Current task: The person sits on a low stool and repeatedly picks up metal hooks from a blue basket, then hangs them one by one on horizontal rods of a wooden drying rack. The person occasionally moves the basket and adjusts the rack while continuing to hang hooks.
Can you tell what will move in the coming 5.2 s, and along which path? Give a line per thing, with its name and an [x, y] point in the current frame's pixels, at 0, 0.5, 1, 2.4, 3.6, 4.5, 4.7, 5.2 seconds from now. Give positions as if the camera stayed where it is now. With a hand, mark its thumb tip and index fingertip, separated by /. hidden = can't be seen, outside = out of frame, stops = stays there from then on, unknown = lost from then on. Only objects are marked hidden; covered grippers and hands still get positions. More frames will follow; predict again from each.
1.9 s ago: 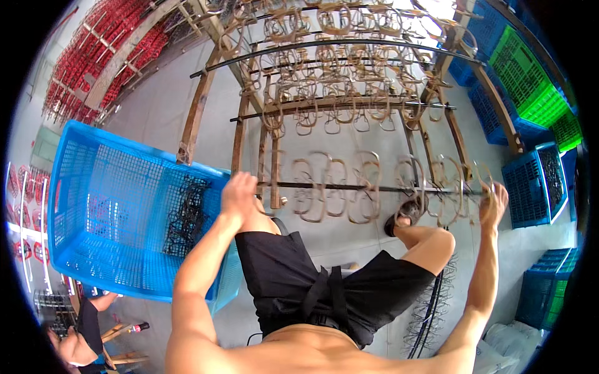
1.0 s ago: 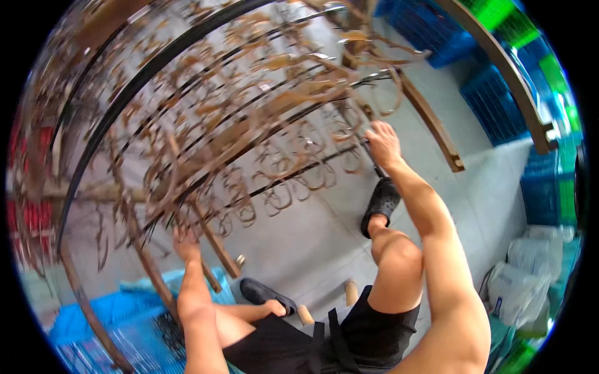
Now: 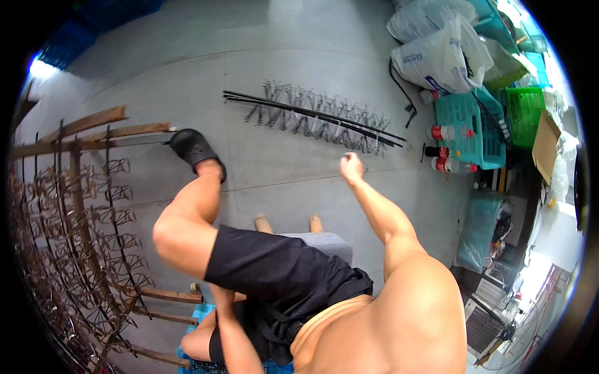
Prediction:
black rod with wire hooks: [314, 114] [303, 116] [283, 112] [248, 99] [282, 92] [157, 200] [161, 197] [153, 225]
bundle of black hooked rods: [314, 114] [303, 115] [282, 109] [249, 103] [238, 83] stops
left hand: [232, 275]/[222, 264] [195, 297]/[186, 293] [198, 297]/[189, 294] [214, 311]/[214, 307] [72, 258]/[76, 241] [200, 351]/[201, 349] [230, 359]/[236, 365] [237, 365]/[234, 373]
right hand: [344, 157]/[347, 154] [369, 133]/[370, 128] [333, 134]/[340, 135] [308, 134]/[311, 138] [515, 159]/[519, 148] [133, 102]/[128, 94] [135, 99]/[126, 88] [157, 226]/[146, 210]

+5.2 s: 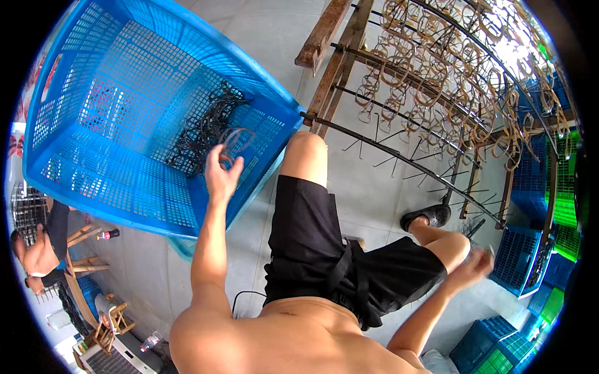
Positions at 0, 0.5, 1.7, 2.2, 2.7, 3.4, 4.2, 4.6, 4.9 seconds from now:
translucent brown eyeglass frame: [236, 145] [371, 250] [505, 210] [501, 207] [501, 206] [500, 206] [502, 206] [501, 206] [509, 214]
translucent brown eyeglass frame: [234, 148] [355, 252] [404, 252] [410, 254] stops
left hand: [241, 161]/[225, 147] [357, 232]/[365, 230] [395, 252]/[398, 249] [399, 252]/[402, 248] [401, 251]/[400, 250] [404, 256]/[403, 256] [403, 256]/[402, 256] [402, 252]/[404, 249] [403, 250]/[402, 245]
right hand: [475, 249]/[482, 248] [377, 253]/[379, 244] [508, 224]/[506, 220] [504, 218]/[501, 213] [504, 216]/[501, 212] [502, 214]/[499, 210] [506, 215]/[502, 211] [507, 215]/[505, 210] [488, 223]/[498, 219]

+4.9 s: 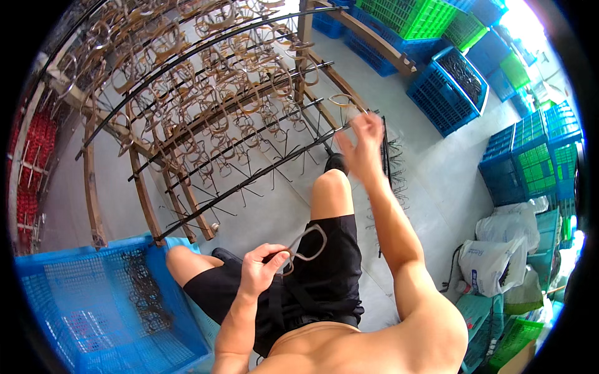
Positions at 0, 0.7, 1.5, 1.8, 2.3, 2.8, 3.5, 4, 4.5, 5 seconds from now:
translucent brown eyeglass frame: [303, 249] [326, 122] [321, 120] [313, 125] [328, 122] [317, 125] [325, 120] [318, 122] [323, 120] [324, 121]
left hand: [287, 255]/[286, 250] [166, 305]/[159, 311] [165, 318]/[164, 317] [164, 315]/[162, 314] [165, 307]/[162, 306] [162, 304]/[160, 303] [156, 294]/[156, 293] [156, 284]/[155, 282] stops
right hand: [335, 148]/[340, 132] [337, 121]/[333, 122] [341, 120]/[338, 122] [331, 125]/[327, 126] [346, 124]/[344, 128] [335, 126]/[328, 130] [340, 119]/[334, 120] [333, 121]/[325, 126] [336, 119]/[332, 120] [338, 118]/[335, 119]

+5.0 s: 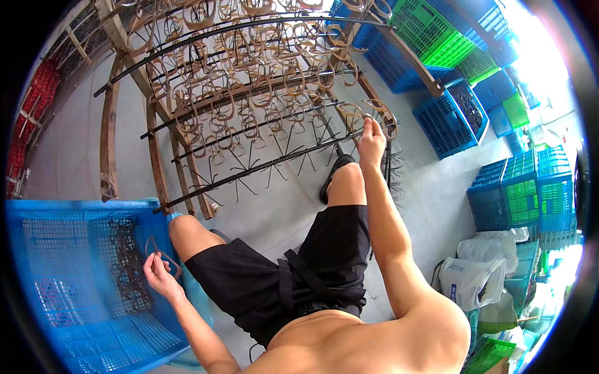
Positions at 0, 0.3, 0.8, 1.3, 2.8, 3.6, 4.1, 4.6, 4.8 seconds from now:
translucent brown eyeglass frame: [163, 258] [165, 243] [237, 209] [366, 141] [325, 126] [326, 132] stops
translucent brown eyeglass frame: hidden hidden hidden hidden hidden [165, 245] [238, 219] [302, 141] [281, 148]
translucent brown eyeglass frame: hidden hidden hidden hidden hidden [169, 263] [233, 235] [236, 225] [243, 237]
left hand: [154, 258]/[152, 254] [161, 248]/[159, 242] [236, 231]/[232, 226] [145, 254]/[133, 265] [154, 274]/[151, 272] [186, 276]/[176, 279] [244, 253]/[234, 237] [259, 252]/[230, 232] [241, 248]/[238, 242]
right hand: [367, 118]/[362, 119] [368, 116]/[361, 118] [261, 219]/[256, 205] [377, 136]/[374, 136] [337, 127]/[331, 130] [201, 238]/[199, 214] [243, 236]/[250, 219] [312, 148]/[306, 147] [305, 141]/[298, 148]

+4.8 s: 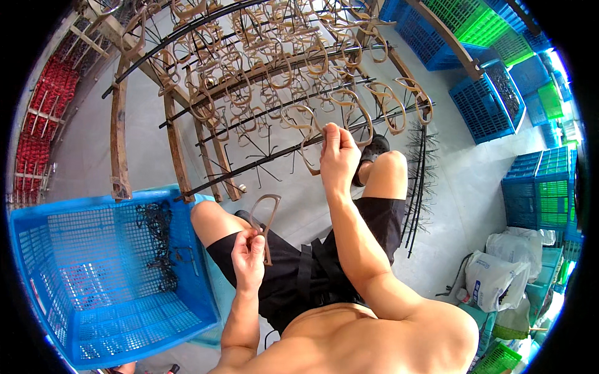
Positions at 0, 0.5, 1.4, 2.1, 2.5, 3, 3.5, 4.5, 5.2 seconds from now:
translucent brown eyeglass frame: [265, 226] [263, 223] [261, 222] [277, 140] [270, 144] [262, 148] [266, 147] [238, 162] [228, 159]
translucent brown eyeglass frame: hidden hidden hidden hidden hidden [180, 244] [174, 242] [225, 177] [219, 177]
left hand: [261, 239]/[259, 231] [261, 237]/[263, 233] [262, 238]/[263, 233] [182, 235]/[170, 238] [182, 248]/[168, 245] [188, 243]/[168, 243] [176, 242]/[171, 238] [218, 170]/[221, 169] [212, 177]/[221, 176]
right hand: [332, 126]/[324, 133] [332, 126]/[326, 130] [319, 125]/[315, 126] [290, 142]/[285, 143] [282, 134]/[276, 142] [264, 144]/[260, 144] [272, 143]/[273, 142] [243, 155]/[241, 160] [226, 163]/[226, 167]

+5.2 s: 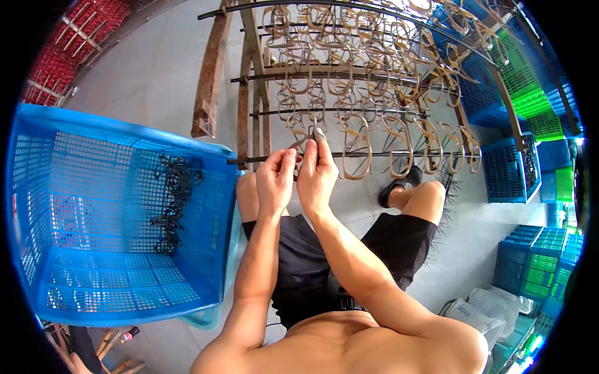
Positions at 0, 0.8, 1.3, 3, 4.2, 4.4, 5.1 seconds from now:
translucent brown eyeglass frame: [296, 154] [320, 147] [328, 147] hidden hidden hidden hidden
translucent brown eyeglass frame: hidden hidden hidden [395, 236] [472, 157] [458, 152] [456, 147]
small bunch of brown eyeglass frames: hidden hidden hidden [372, 234] [365, 227] [371, 248] [375, 242]
left hand: [290, 152]/[296, 154] [307, 151]/[308, 155] [198, 183]/[193, 172] [400, 252]/[415, 240] [375, 191]/[375, 214] [374, 212]/[373, 227] [380, 228]/[384, 225]
right hand: [311, 143]/[306, 147] [324, 143]/[317, 149] [331, 162]/[325, 163] [408, 216]/[395, 209] [483, 175]/[479, 170] [470, 164]/[466, 161] [466, 155]/[461, 154]

